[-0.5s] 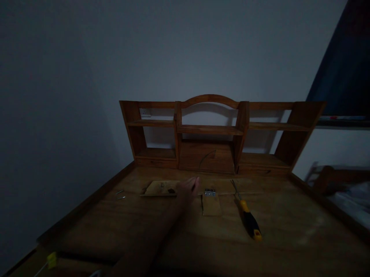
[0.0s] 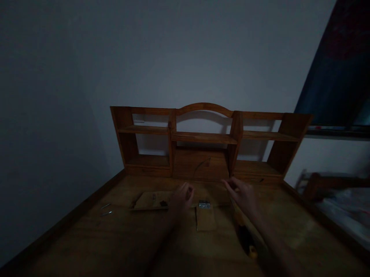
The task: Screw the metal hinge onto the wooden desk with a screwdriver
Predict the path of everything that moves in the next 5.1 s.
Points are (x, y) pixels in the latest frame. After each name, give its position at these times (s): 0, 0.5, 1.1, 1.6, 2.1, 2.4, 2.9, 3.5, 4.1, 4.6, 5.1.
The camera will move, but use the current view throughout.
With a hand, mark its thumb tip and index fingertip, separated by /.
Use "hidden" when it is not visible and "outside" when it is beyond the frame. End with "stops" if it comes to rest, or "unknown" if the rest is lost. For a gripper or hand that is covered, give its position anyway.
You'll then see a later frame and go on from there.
metal hinge: (204, 205) (204, 205) (204, 205) (205, 206) (207, 207) stops
left hand: (193, 190)/(193, 193) (200, 201)/(204, 202) (200, 201)/(200, 202) (200, 202)/(201, 203) (209, 209)/(210, 207) (208, 208)/(210, 207) (209, 208)/(210, 207) (208, 208)/(208, 205) stops
right hand: (225, 185)/(225, 189) (225, 190)/(224, 193) (214, 203)/(209, 199) (214, 203)/(210, 199) (234, 205)/(233, 208) (216, 206)/(218, 211) (208, 216)/(214, 216) stops

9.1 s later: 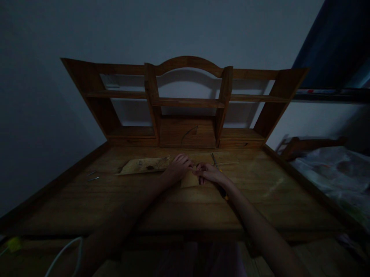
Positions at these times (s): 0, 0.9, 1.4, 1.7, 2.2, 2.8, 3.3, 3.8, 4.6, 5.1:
left hand: (192, 168)/(192, 167) (193, 168)/(190, 168) (190, 167)/(193, 167) (191, 167)/(192, 168) (190, 163)/(190, 163) (187, 159)/(185, 159) (186, 159)/(185, 157) (185, 160)/(186, 157) (186, 161)/(188, 162) (124, 156)/(132, 150)
right hand: (192, 172)/(197, 172) (191, 173)/(197, 172) (192, 173)/(197, 172) (192, 172)/(197, 172) (192, 172)/(197, 172) (196, 169)/(199, 167) (197, 169)/(199, 168) (199, 161)/(199, 163) (199, 161)/(200, 163) (217, 151)/(217, 156)

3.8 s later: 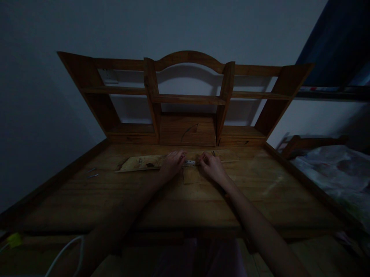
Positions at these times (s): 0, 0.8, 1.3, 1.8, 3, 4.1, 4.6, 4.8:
yellow and black screwdriver: (222, 189) (222, 189) (222, 189) (222, 189) (215, 180) (188, 136) stops
left hand: (185, 158)/(187, 155) (186, 158)/(188, 159) (123, 154)/(131, 147) (127, 156)/(128, 156) (185, 155)/(187, 155) stops
right hand: (200, 159)/(200, 161) (200, 158)/(200, 160) (218, 149)/(217, 153) (218, 149)/(219, 154) (230, 177)/(212, 170) (194, 142)/(195, 142) stops

